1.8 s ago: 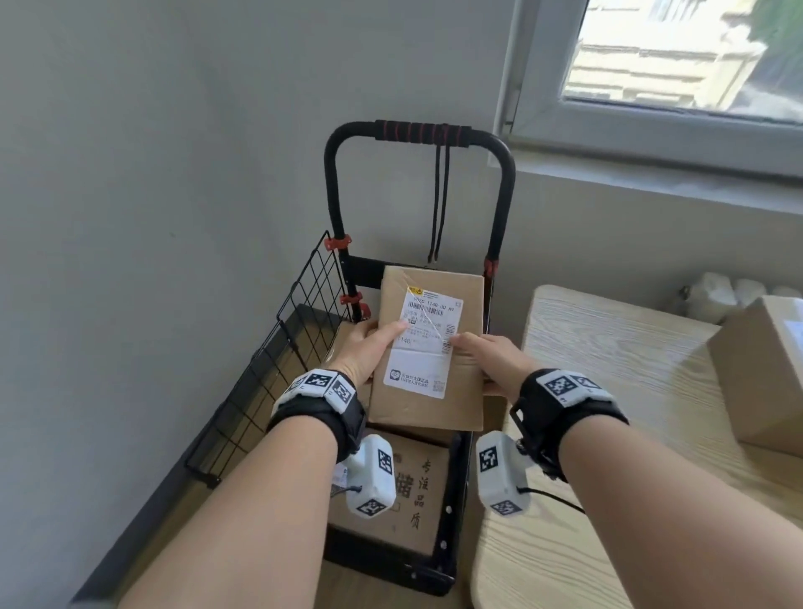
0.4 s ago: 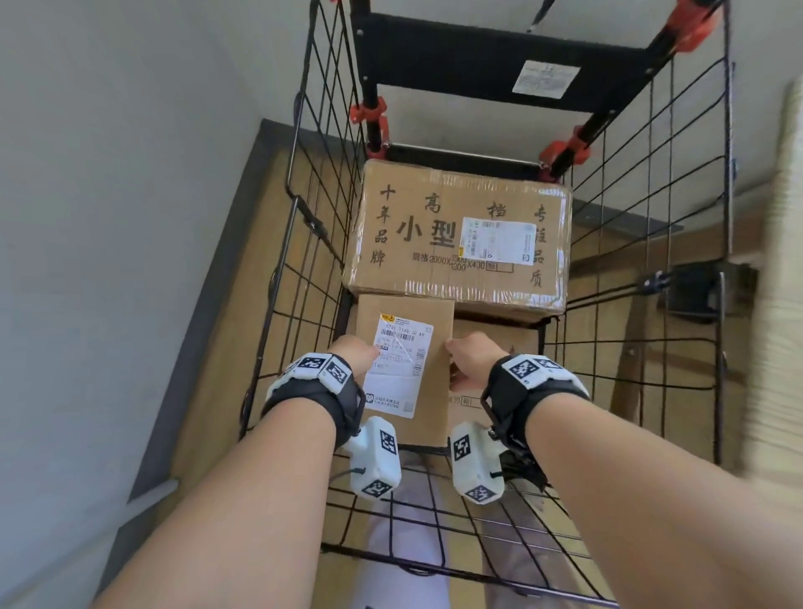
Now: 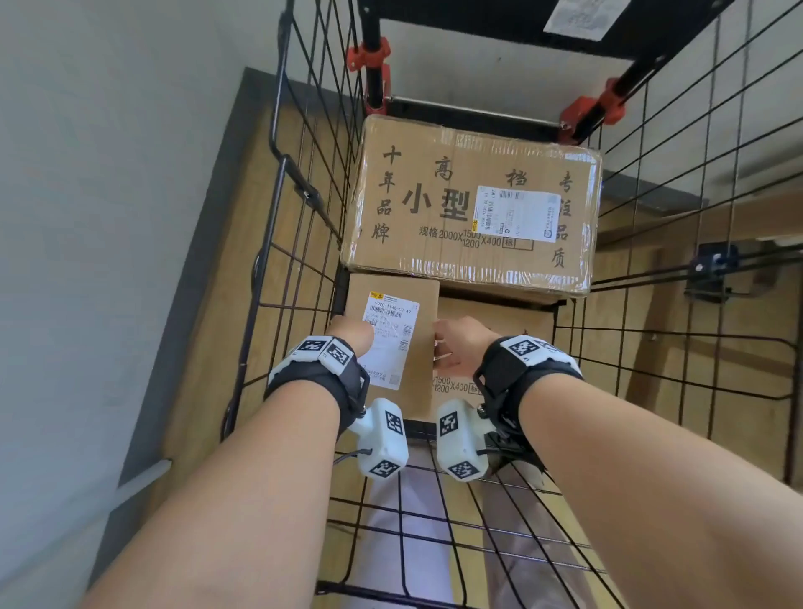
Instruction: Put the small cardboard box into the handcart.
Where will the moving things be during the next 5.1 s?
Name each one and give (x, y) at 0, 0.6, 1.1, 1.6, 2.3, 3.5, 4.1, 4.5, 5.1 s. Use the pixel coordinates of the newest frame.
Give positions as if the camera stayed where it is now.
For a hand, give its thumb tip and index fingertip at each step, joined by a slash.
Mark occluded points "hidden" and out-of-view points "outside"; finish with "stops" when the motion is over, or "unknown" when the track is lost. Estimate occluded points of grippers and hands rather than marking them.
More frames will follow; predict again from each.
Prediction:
right hand: (433, 335)/(422, 344) (436, 331)/(433, 346) (605, 352)/(591, 348) outside outside unknown

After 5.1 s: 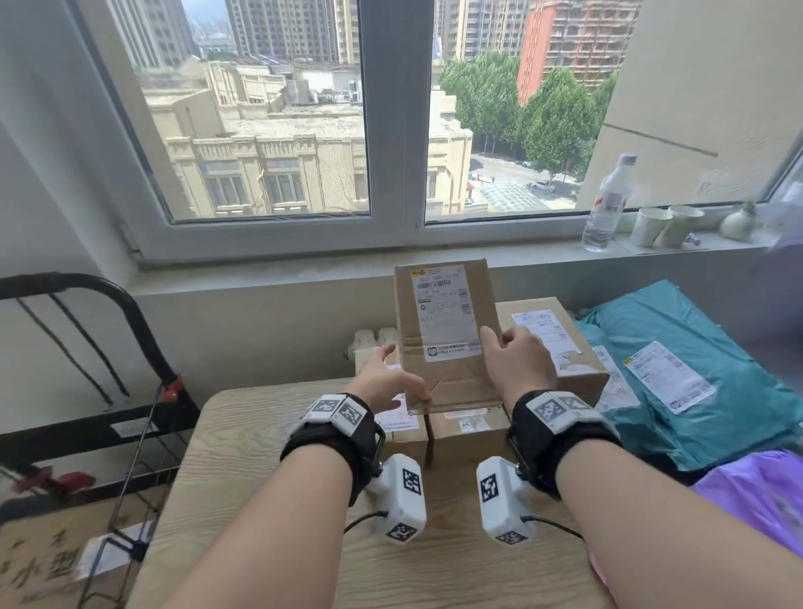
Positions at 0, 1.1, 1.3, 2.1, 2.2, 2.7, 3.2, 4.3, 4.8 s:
small flat cardboard box with yellow-marked label: (448, 333) (141, 451) (86, 480) outside outside outside outside outside outside
left hand: (430, 398)/(401, 346) (39, 487)/(99, 466) outside/(47, 495) outside outside outside outside outside (18, 582)/(32, 580)
right hand: (487, 329)/(497, 344) (147, 425)/(150, 444) (75, 458)/(103, 462) outside outside outside outside outside (38, 588)/(53, 585)

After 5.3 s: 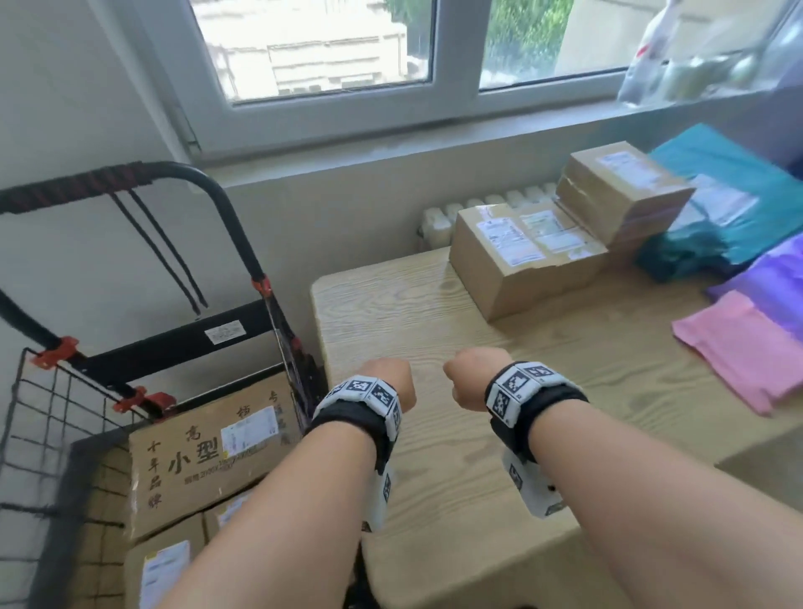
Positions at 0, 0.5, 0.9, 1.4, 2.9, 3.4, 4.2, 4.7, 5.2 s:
small cardboard box with torn label: (626, 188) (626, 188) (626, 188) (626, 188) (638, 168) (621, 168) (446, 301) (329, 359) (260, 348)
left hand: (398, 386)/(399, 379) (547, 354)/(540, 347) (598, 295)/(590, 285) (600, 197)/(596, 199) (634, 140)/(595, 174) (628, 129)/(558, 165) (427, 277)/(371, 305) (283, 354)/(282, 358) (232, 338)/(221, 335)
right hand: (460, 381)/(457, 381) (612, 349)/(603, 346) (656, 297)/(645, 294) (673, 192)/(662, 194) (680, 136)/(678, 155) (666, 121)/(642, 148) (476, 251)/(456, 279) (357, 304)/(345, 313) (282, 295)/(276, 303)

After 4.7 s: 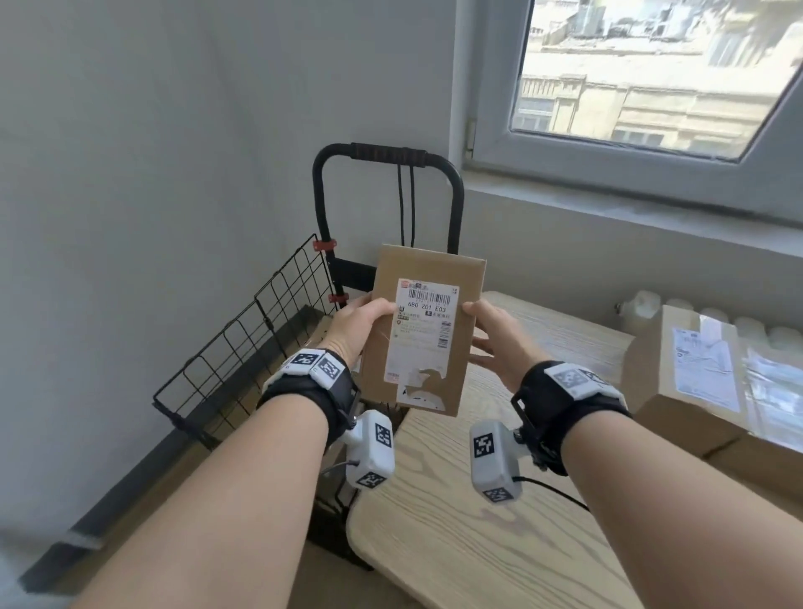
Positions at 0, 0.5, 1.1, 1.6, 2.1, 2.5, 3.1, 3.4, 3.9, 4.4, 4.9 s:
small cardboard box with torn label: (422, 330) (393, 295) (366, 287) (356, 343) (360, 406) (367, 415) (363, 413) (358, 413) (359, 412) (360, 435) (360, 437)
left hand: (393, 303)/(395, 308) (378, 277)/(378, 273) (358, 267)/(359, 267) (349, 329)/(343, 328) (353, 395)/(352, 405) (361, 403)/(355, 418) (359, 404)/(356, 420) (353, 408)/(348, 419) (354, 405)/(351, 414) (352, 427)/(346, 431) (339, 434)/(343, 435)
right hand: (463, 305)/(457, 310) (428, 271)/(426, 278) (393, 270)/(388, 276) (382, 326)/(379, 340) (378, 387)/(384, 398) (379, 404)/(379, 418) (375, 403)/(373, 411) (369, 400)/(371, 412) (372, 401)/(374, 412) (371, 433)/(378, 441) (368, 432)/(377, 440)

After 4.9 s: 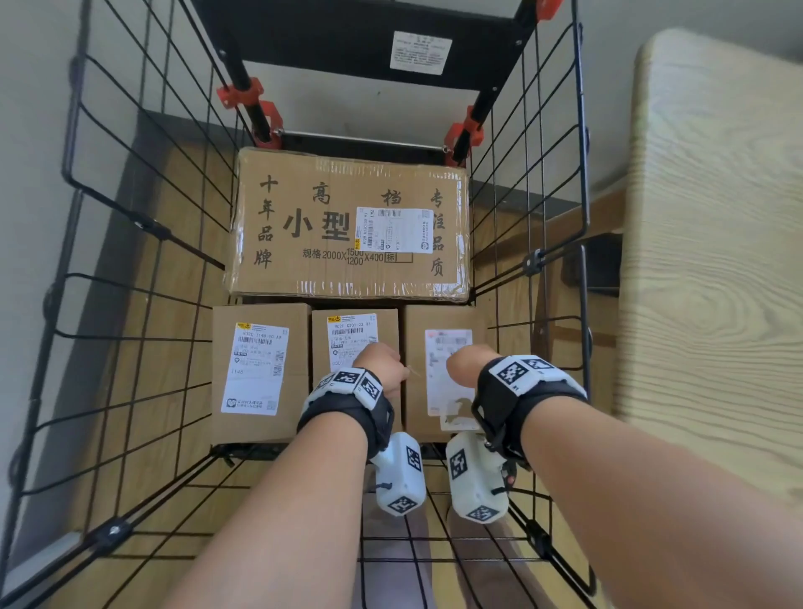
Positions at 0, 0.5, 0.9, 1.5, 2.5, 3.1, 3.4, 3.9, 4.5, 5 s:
left hand: (400, 372)/(403, 368) (326, 348)/(308, 325) (339, 361)/(318, 329) (406, 304)/(408, 289) outside outside outside outside outside outside
right hand: (460, 364)/(465, 362) (449, 361)/(454, 361) (422, 357)/(444, 354) (483, 317)/(468, 309) outside outside outside outside outside outside

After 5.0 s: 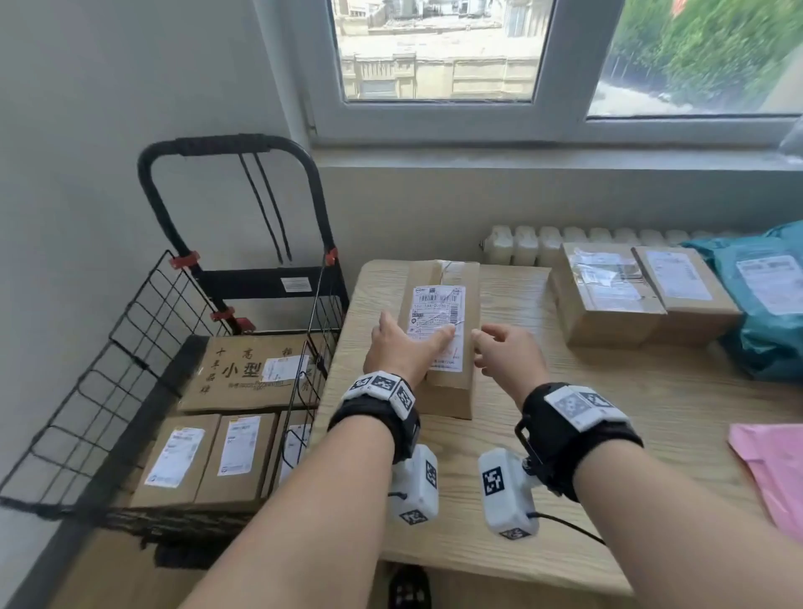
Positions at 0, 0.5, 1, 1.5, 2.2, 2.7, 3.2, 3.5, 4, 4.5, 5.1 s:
narrow taped cardboard box: (440, 333) (372, 323) (266, 297) (214, 334) (217, 365) (206, 359) (206, 359) (206, 359) (206, 359) hidden hidden
left hand: (452, 326)/(390, 312) (354, 318)/(339, 315) (232, 287)/(227, 288) (184, 327)/(180, 325) (188, 363)/(185, 356) (219, 323)/(219, 307) (336, 318)/(346, 308) (443, 340)/(450, 325) (563, 356)/(561, 331) (603, 292)/(585, 267) (599, 302)/(564, 289)
right hand: (467, 331)/(464, 331) (389, 334)/(379, 332) (256, 295)/(247, 288) (197, 322)/(204, 317) (203, 349)/(206, 350) (250, 320)/(255, 318) (372, 318)/(375, 314) (491, 346)/(494, 336) (640, 373)/(645, 361) (669, 319)/(674, 311) (655, 300)/(659, 297)

